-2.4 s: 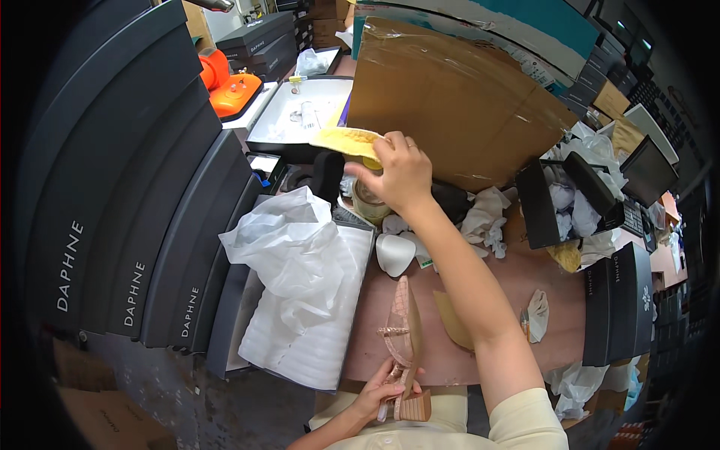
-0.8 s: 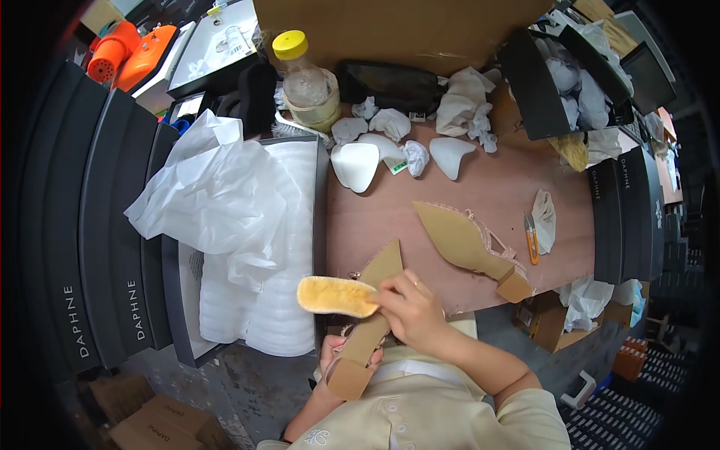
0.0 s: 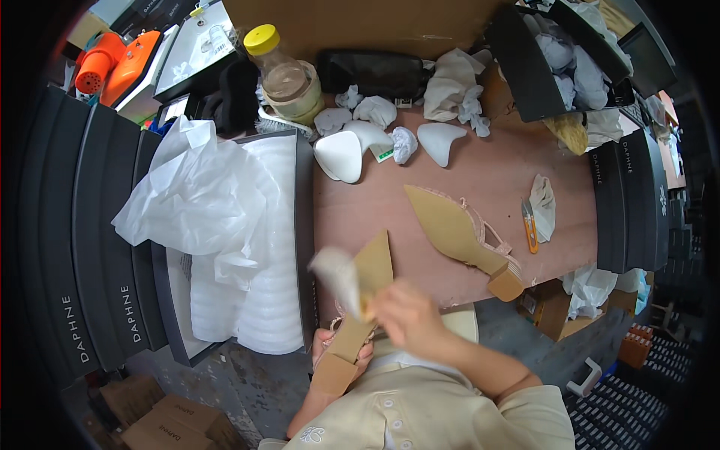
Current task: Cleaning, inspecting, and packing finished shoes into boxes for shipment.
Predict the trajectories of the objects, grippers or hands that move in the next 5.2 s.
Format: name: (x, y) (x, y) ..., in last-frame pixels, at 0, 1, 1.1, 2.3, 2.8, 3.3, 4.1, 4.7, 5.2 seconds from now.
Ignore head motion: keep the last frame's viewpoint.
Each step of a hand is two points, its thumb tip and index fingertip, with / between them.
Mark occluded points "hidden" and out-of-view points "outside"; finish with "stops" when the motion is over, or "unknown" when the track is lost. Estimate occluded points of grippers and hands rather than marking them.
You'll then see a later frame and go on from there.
yellow crepe cleaning strip: (341, 281) (319, 286) (356, 198) (474, 299) (419, 234) (395, 286) (381, 310) (575, 181) (575, 181)
pink slingback shoe: (358, 315) (357, 316) (360, 308) (247, 244) stops
pink slingback shoe: (461, 237) (461, 237) (461, 237) (477, 277) (419, 318) (415, 323) (418, 308) (431, 271) (481, 250)
left hand: (323, 326)/(361, 339) (327, 329)/(357, 333) (327, 329)/(364, 333) (460, 289)/(447, 277) (418, 323)/(411, 319) (412, 320)/(404, 321) (406, 319)/(398, 320) (416, 284)/(419, 287) (260, 289)/(208, 269)
right hand: (381, 298)/(377, 293) (373, 275)/(367, 271) (384, 232)/(381, 223) (498, 313)/(475, 301) (450, 266)/(448, 260) (442, 261)/(437, 255) (438, 293)/(432, 291) (525, 327)/(502, 269) (491, 299)/(505, 268)

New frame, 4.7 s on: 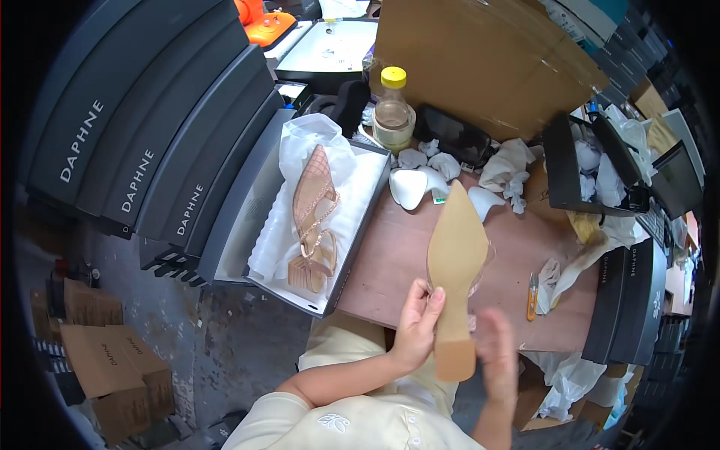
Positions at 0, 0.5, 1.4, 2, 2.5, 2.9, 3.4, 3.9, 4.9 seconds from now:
pink slingback shoe: (314, 219) (314, 219) (182, 218) (426, 256) stops
pink slingback shoe: (456, 276) (494, 282) (503, 257) stops
white toe insert: (407, 188) (407, 188) (407, 184) (483, 275) (505, 260) (482, 261) hidden hidden (487, 254)
white toe insert: hidden hidden hidden (403, 183) (403, 183) (403, 183) (403, 185) (429, 191) (424, 253)
left hand: (438, 291)/(437, 296) (310, 253)/(278, 216) (208, 252)/(188, 206) (391, 269)/(386, 241) (485, 317)/(502, 297) (479, 334)/(499, 312) (441, 346)/(447, 286) (433, 332)/(421, 292) (427, 333)/(424, 299)
right hand: (510, 353)/(502, 310) (486, 332)/(505, 308) (424, 186)/(422, 181) (504, 273)/(496, 263) (520, 269)/(515, 276) (489, 278)/(487, 261) (418, 224)/(422, 208) (441, 199)/(444, 192) (419, 278)/(427, 267)

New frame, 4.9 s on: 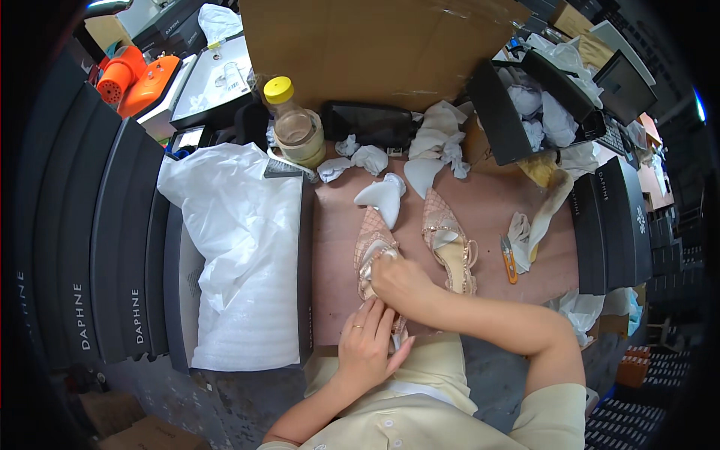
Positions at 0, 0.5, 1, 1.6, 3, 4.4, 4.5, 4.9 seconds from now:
white curved shoe insert: (382, 197) (384, 184) (374, 264) (366, 258) (370, 252) stops
white curved shoe insert: (422, 174) (422, 174) (422, 174) (422, 174) (418, 247) (417, 230) hidden hidden
crumpled paper wad: (395, 182) (395, 182) (395, 182) (395, 182) (395, 182) (421, 243) (421, 242) (410, 229)
left hand: (410, 341)/(392, 310) (416, 309)/(390, 268) (400, 323)/(392, 311) (403, 319)/(392, 295) (460, 318)/(463, 286) (445, 314)/(454, 286) (447, 310)/(457, 281) (449, 313)/(439, 272)
right hand: (381, 286)/(385, 273) (399, 203)/(412, 186) (375, 284)/(377, 278) (384, 257)/(379, 241) (433, 254)/(427, 247) (422, 254)/(425, 237) (425, 249)/(427, 228) (393, 211)/(384, 189)

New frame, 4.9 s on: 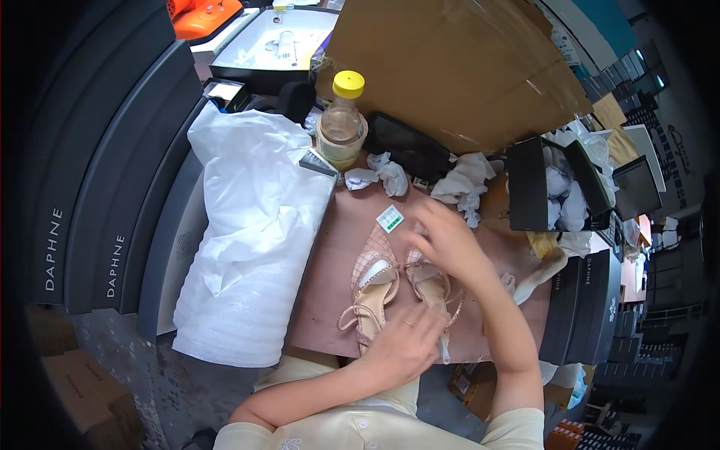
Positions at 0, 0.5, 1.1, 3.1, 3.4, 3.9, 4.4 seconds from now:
crumpled paper wad: (360, 178) (398, 285) (383, 277) hidden hidden hidden hidden
thin white shoe bag: (250, 180) (250, 180) (250, 180) (250, 180) (250, 180) (447, 177) (453, 241)
white ribbed foam sheet: (238, 298) (238, 298) (238, 298) (238, 298) (238, 298) (253, 268) (284, 257)
left hand: (431, 348)/(434, 309) (401, 338)/(384, 298) (394, 336)/(382, 305) (387, 331)/(381, 306) (355, 366)/(349, 342) (269, 339)/(260, 342) (283, 355)/(273, 354)
right hand: (408, 239)/(407, 216) (395, 284)/(398, 262) (382, 284)/(390, 279) (382, 268)/(386, 239) (333, 259)/(327, 196) (517, 212)/(518, 208) (283, 315)/(287, 300)

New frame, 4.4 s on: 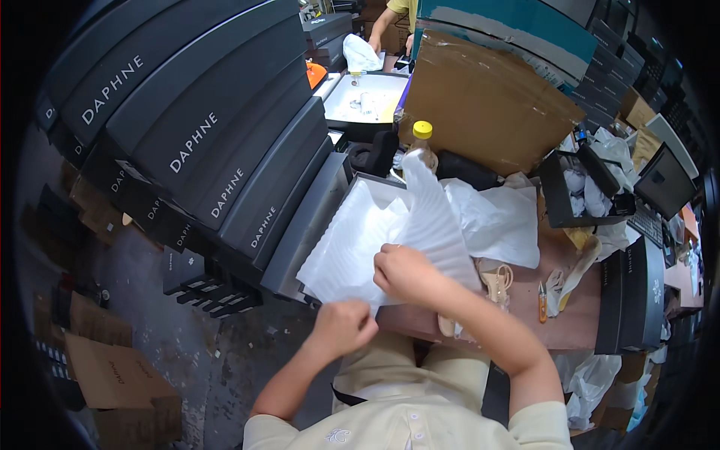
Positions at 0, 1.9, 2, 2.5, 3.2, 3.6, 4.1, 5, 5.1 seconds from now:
pink slingback shoe: (450, 326) (546, 343) (576, 359) (534, 339) (477, 325) (504, 301) (496, 250) (513, 273) (420, 274)
thin white shoe bag: (495, 222) (439, 157) (459, 189) (466, 210) (466, 258) (509, 284) (507, 233) (527, 258) (458, 242)
white ribbed foam sheet: (382, 242) (357, 236) stops
left hand: (375, 316)/(368, 316) (524, 158)/(523, 149) (533, 212)/(541, 196) (507, 239)/(529, 221) (514, 326)/(527, 311) (493, 367)/(515, 349) (482, 315)/(489, 289) (387, 332)/(371, 311) (375, 328)/(368, 313)
right hand: (379, 283)/(383, 274) (560, 385)/(546, 350) (577, 408)/(560, 379) (548, 383)/(524, 357) (483, 346)/(486, 324) (527, 324)/(513, 307) (465, 333)/(490, 300) (489, 338)/(476, 296) (416, 327)/(404, 285)

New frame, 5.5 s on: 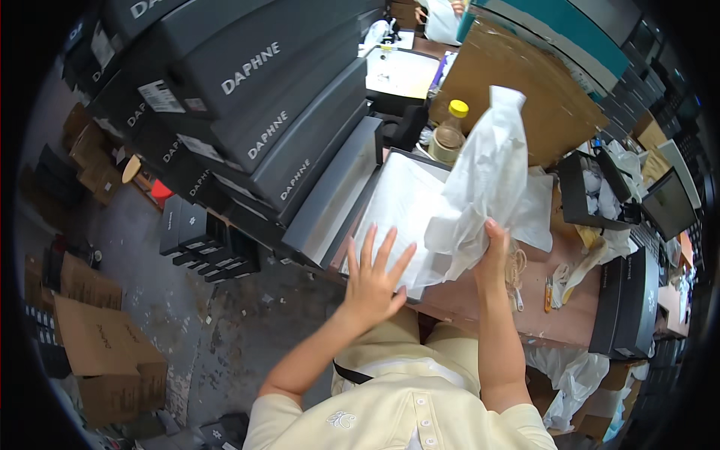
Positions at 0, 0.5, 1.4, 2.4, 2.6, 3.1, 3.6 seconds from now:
pink slingback shoe: (514, 276) (514, 276) (514, 276) (514, 276) (514, 276) (545, 302) (531, 353)
thin white shoe bag: (484, 186) (471, 191) (403, 189) hidden hidden hidden hidden
thin white shoe bag: (536, 210) (536, 210) (536, 210) (533, 199) (512, 222) (512, 230) (530, 273)
white ribbed foam sheet: (399, 219) (452, 248) (434, 219) (400, 200) stops
left hand: (403, 287)/(415, 251) (381, 231)/(386, 217) (394, 245)/(396, 210) (474, 230)/(481, 200) (456, 200)/(460, 187) (516, 206)/(519, 186) (546, 302)/(546, 291)
right hand: (484, 222)/(479, 205) (463, 213)/(466, 200) (349, 283)/(374, 257) (487, 205)/(488, 199) (532, 254)/(552, 218) (549, 327)/(563, 296) (514, 396)/(525, 365)

